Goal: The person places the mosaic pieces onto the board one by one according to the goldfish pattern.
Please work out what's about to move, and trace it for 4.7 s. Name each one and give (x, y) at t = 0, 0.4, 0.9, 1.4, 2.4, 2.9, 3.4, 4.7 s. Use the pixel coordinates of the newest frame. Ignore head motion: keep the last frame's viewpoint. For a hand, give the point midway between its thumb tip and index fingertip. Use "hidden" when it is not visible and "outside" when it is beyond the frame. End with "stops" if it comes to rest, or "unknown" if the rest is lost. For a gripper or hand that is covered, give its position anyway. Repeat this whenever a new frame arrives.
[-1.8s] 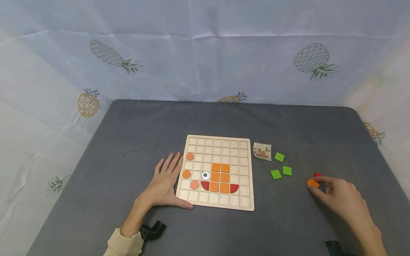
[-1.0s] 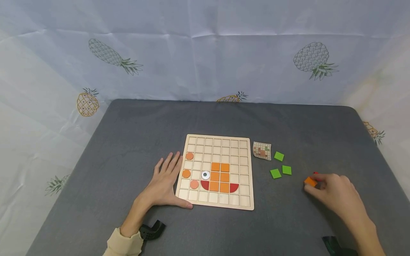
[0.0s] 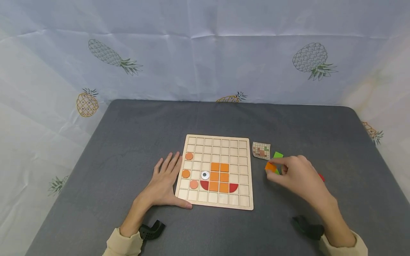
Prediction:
orange square tile: (271, 167) (237, 163) (213, 166) (206, 166) stops
right hand: (271, 170) (236, 167) (209, 170) (202, 169) (202, 168) (202, 166) (212, 164) (305, 174)

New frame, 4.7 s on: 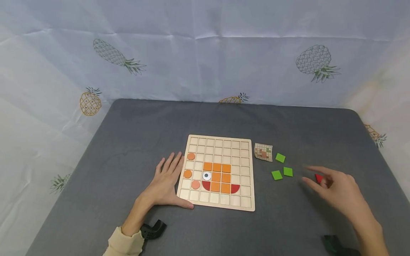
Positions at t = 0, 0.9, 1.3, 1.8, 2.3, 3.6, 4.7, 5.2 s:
red quarter-circle tile: (319, 178) (320, 179) (316, 177) (289, 171) (241, 160) (210, 160) stops
right hand: (307, 176) (325, 183) (319, 181) (290, 176) (242, 166) (210, 162) stops

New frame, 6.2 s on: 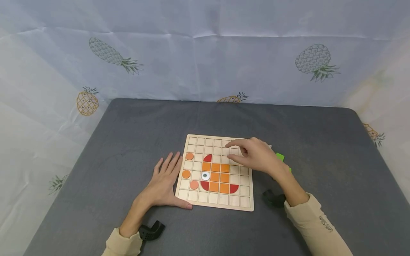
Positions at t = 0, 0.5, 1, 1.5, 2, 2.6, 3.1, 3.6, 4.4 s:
green square tile: (276, 175) (276, 175) (276, 175) (276, 175) (276, 176) (267, 170) (255, 164) (240, 161) (234, 160)
right hand: (228, 155) (252, 162) (270, 176) (276, 180) (277, 181) (268, 174) (256, 169) (240, 165) (234, 164)

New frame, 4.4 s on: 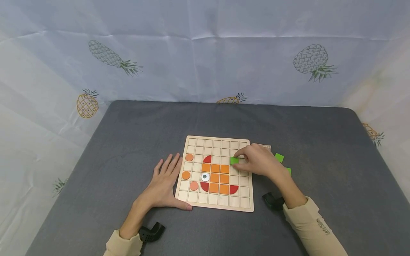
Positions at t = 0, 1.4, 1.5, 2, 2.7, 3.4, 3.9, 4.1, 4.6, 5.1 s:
green square tile: (289, 171) (289, 171) (289, 171) (289, 171) (289, 171) (287, 172) (286, 172) (287, 172) (280, 168) (261, 161)
right hand: (234, 165) (235, 163) (235, 162) (249, 162) (278, 172) (288, 176) (288, 176) (288, 176) (282, 172) (261, 164)

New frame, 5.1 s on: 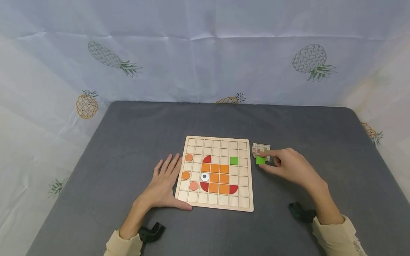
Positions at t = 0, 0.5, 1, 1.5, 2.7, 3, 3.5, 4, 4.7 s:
green square tile: (261, 161) (245, 160) stops
right hand: (261, 164) (245, 164) (243, 165) (243, 165) (245, 161) (256, 156) (271, 153) (279, 159) (280, 157)

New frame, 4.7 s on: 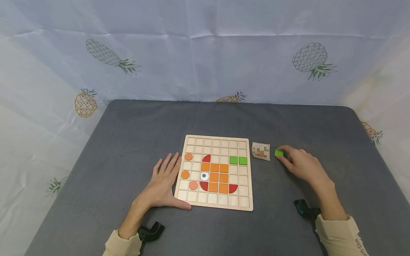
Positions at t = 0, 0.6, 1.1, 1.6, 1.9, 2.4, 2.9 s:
green square tile: (279, 153) (276, 150) (258, 148) (242, 148) (237, 149) (235, 152) (234, 151)
right hand: (279, 156) (277, 153) (258, 151) (242, 151) (237, 152) (234, 154) (233, 154)

